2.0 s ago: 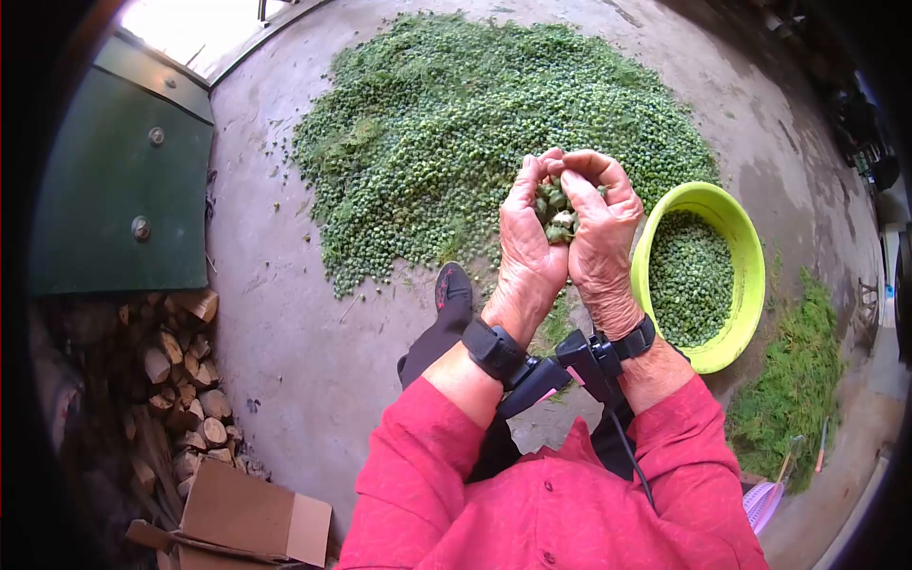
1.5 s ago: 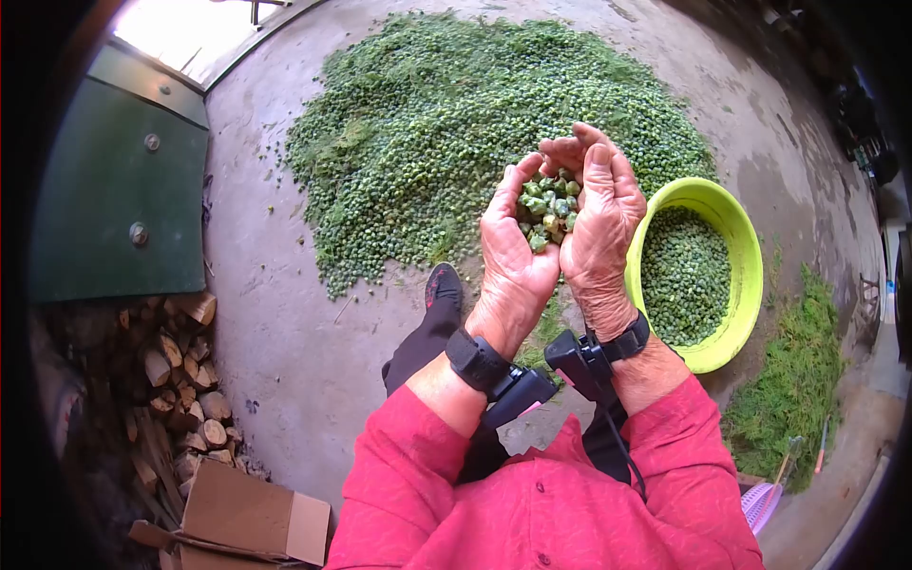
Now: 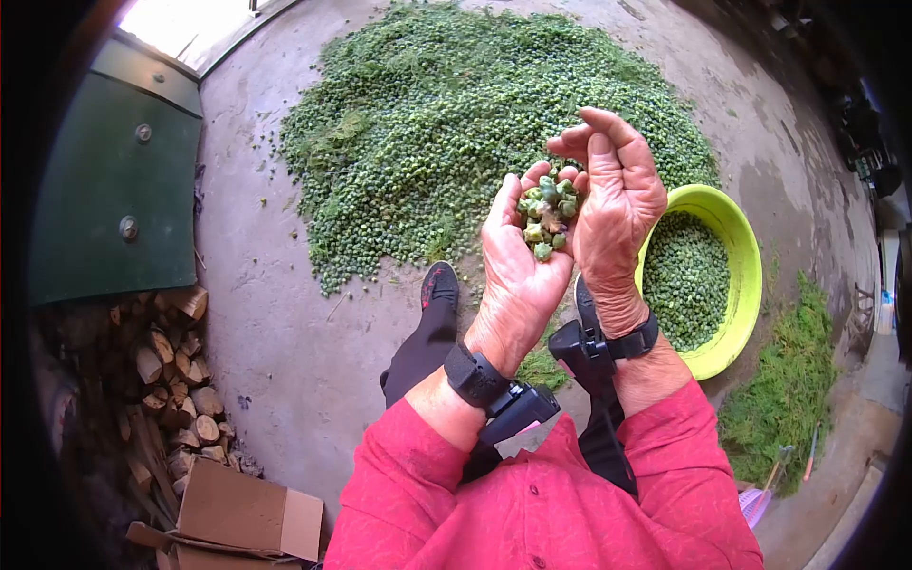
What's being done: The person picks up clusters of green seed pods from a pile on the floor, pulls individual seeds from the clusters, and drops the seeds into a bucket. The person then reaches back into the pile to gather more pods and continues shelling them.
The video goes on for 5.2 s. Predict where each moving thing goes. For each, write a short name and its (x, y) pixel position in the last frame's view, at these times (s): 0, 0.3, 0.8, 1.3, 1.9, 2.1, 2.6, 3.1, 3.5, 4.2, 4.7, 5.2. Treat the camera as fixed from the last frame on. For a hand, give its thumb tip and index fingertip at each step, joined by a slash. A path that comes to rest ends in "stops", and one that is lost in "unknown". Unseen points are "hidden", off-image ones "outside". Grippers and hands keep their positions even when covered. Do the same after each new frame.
handful of green seed pods: (547, 214) (532, 203) (523, 200) (506, 187) (568, 206) (565, 204) (555, 202) (561, 204) (563, 203) (578, 204) stops
left hand: (510, 174)/(544, 163) (494, 166)/(520, 154) (490, 164)/(518, 151) (472, 152)/(494, 139) (502, 153)/(564, 141) (470, 152)/(532, 128) (460, 154)/(515, 132) (506, 144)/(543, 131) (522, 154)/(527, 126) (584, 174)/(567, 131) (575, 172)/(562, 128) (548, 164)/(544, 125)
right hand: (598, 133)/(587, 112) (555, 167)/(556, 141) (543, 199)/(543, 180) (574, 402)/(550, 388) (630, 166)/(586, 148) (627, 165)/(583, 148) (622, 165)/(576, 146) (601, 165)/(567, 147) (607, 166)/(571, 148) (603, 169)/(567, 153) (601, 161)/(578, 152) (598, 167)/(569, 159)

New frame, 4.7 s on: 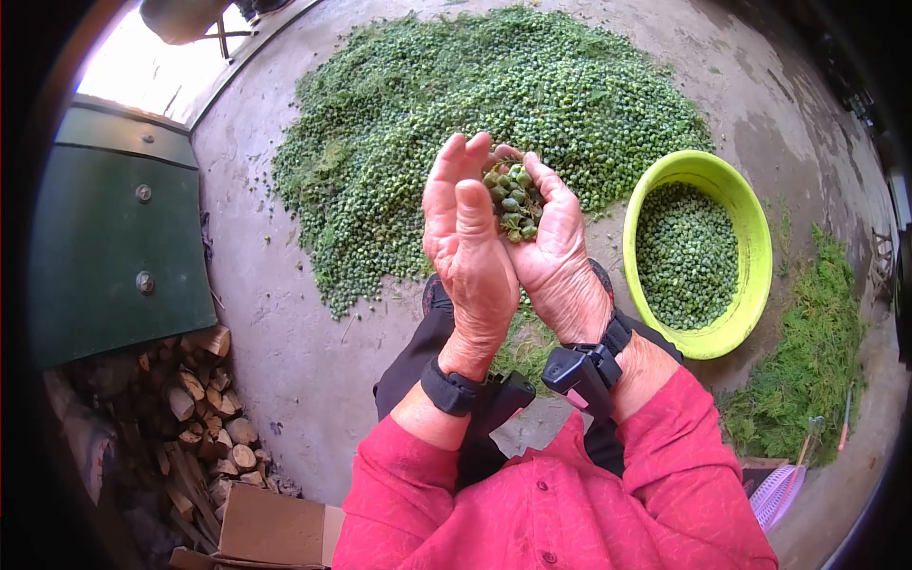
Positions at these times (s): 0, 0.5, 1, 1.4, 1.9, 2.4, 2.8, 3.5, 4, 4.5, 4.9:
handful of green seed pods: (513, 199) (513, 203) (510, 222) (508, 225) (502, 221) (505, 221) (526, 202) (546, 175) (560, 181) stops
left hand: (462, 182)/(461, 136) (443, 180)/(439, 140) (482, 178)/(482, 183) (481, 188)/(483, 193) (459, 178)/(470, 182) (462, 181)/(472, 172) (419, 188)/(426, 173) (558, 228)/(562, 201) (534, 202)/(531, 184) (546, 214)/(537, 187) (552, 215)/(547, 196)
right hand: (533, 153)/(505, 150) (535, 160)/(501, 158) (514, 167)/(487, 173) (509, 169)/(479, 178) (504, 169)/(479, 184) (500, 175)/(488, 181) (531, 153)/(508, 160) (566, 142)/(545, 143) (577, 140)/(557, 143) stops

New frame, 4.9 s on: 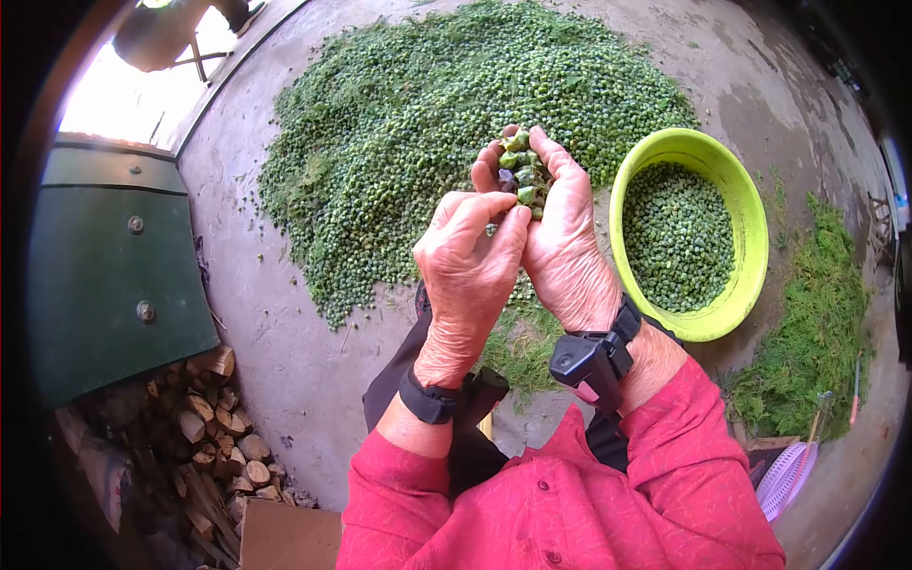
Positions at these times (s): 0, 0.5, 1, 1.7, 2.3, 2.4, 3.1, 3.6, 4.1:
handful of green seed pods: (522, 172) (516, 177) (510, 184) (507, 183) (505, 187) (509, 185) (517, 185) (511, 179) (505, 177)
left hand: (515, 214)/(507, 195) (458, 204)/(462, 192) (478, 192)/(479, 184) (494, 203)/(491, 188) (433, 200)/(431, 184) (438, 199)/(436, 184) (508, 202)/(501, 182) (502, 211)/(511, 192) (511, 221)/(526, 197)
right hand: (537, 127)/(519, 133) (531, 131)/(513, 139) (529, 139)/(510, 146) (522, 138)/(499, 146) (522, 141)/(499, 145) (528, 138)/(502, 144) (527, 148)/(504, 152) (523, 141)/(499, 150) (524, 147)/(501, 160)

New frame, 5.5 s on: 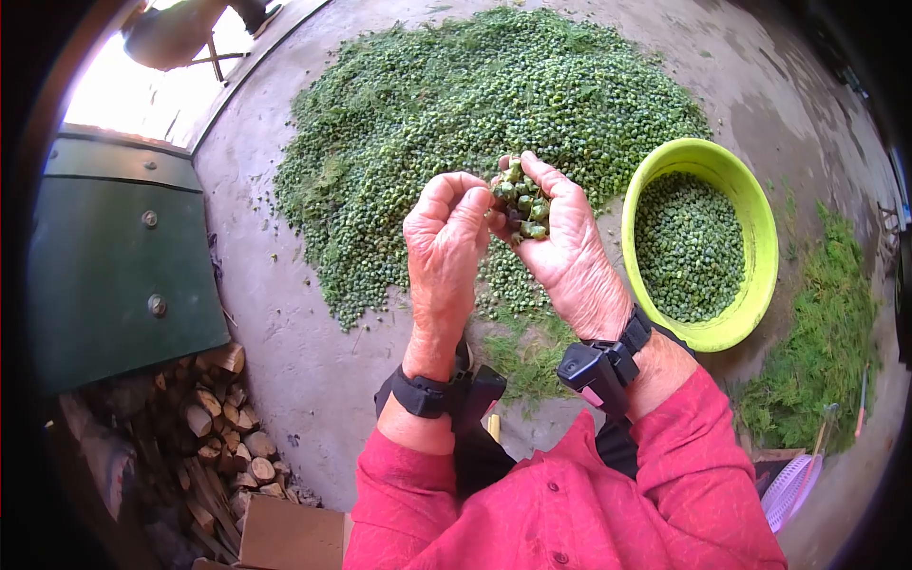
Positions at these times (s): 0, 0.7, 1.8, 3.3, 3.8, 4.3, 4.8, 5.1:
handful of green seed pods: (522, 201) (594, 183) hidden hidden hidden hidden hidden hidden
handful of green seed pods: hidden hidden hidden hidden hidden hidden (514, 218) (477, 190)
left hand: (481, 187)/(486, 188) (522, 182)/(528, 177) (519, 178)/(527, 177) (531, 422)/(549, 398) (447, 337)/(458, 303) (461, 332)/(475, 305) (465, 318)/(467, 278) (369, 222)/(393, 209)
right hand: (533, 153)/(508, 161) (608, 140)/(587, 142) (723, 153)/(709, 147) (556, 236)/(564, 223) (487, 248)/(503, 214) (479, 242)/(476, 229) (510, 198)/(512, 195) (469, 157)/(470, 151)

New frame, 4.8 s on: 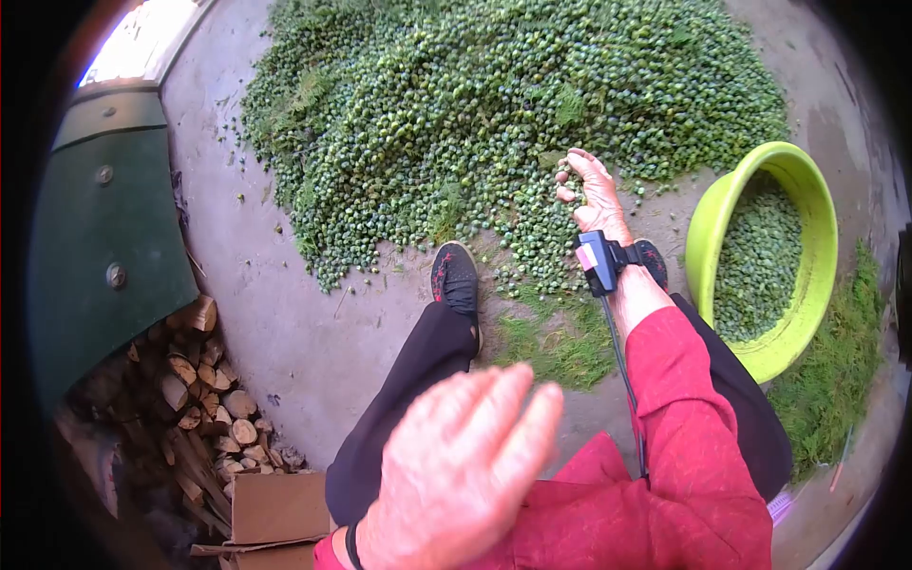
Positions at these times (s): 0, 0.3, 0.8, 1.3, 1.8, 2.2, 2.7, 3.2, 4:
handful of green seed pods: (571, 185) (593, 191) (460, 506) (535, 463) (605, 365) (652, 365) (632, 337) (527, 323) (484, 365)
left hand: (534, 448)/(552, 389) (328, 327)/(398, 244) (297, 338)/(445, 322) (386, 293)/(501, 217) (527, 232)/(639, 209) (579, 245)/(697, 215) (529, 241)/(657, 218) (434, 221)/(567, 166) (289, 285)/(423, 183)
right hand: (570, 155)/(572, 150) (598, 117)/(593, 100) outside/(335, 544) outside/(632, 530) (768, 444)/(827, 421) unknown

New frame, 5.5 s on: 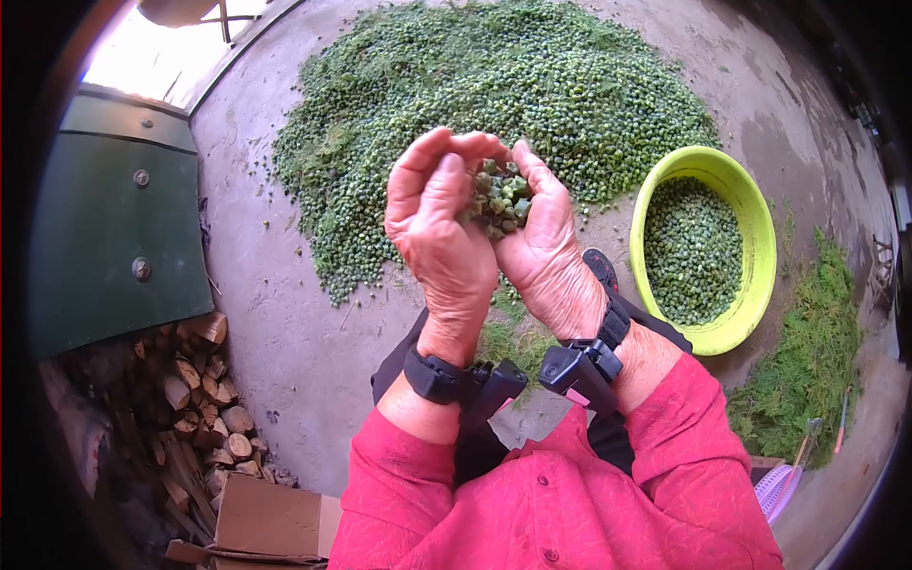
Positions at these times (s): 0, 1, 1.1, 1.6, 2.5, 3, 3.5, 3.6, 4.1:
handful of green seed pods: (499, 198) (639, 167) (686, 174) hidden hidden hidden hidden hidden hidden
handful of green seed pods: hidden hidden hidden hidden hidden hidden (497, 204) (503, 201) (477, 175)
left hand: (450, 158)/(447, 129) (539, 188)/(545, 177) (561, 229)/(572, 223) (571, 396)/(577, 389) (492, 345)/(506, 310) (494, 331)/(510, 299) (508, 322)/(517, 290) (505, 311)/(509, 278) (397, 181)/(419, 168)
right hand: (525, 142)/(492, 145) (662, 140)/(646, 141) (709, 161)/(694, 155) (705, 185)/(702, 186) (490, 262)/(504, 224) (456, 214)/(459, 183) (490, 203)/(489, 193) (496, 188)/(497, 184) (480, 136)/(474, 130)

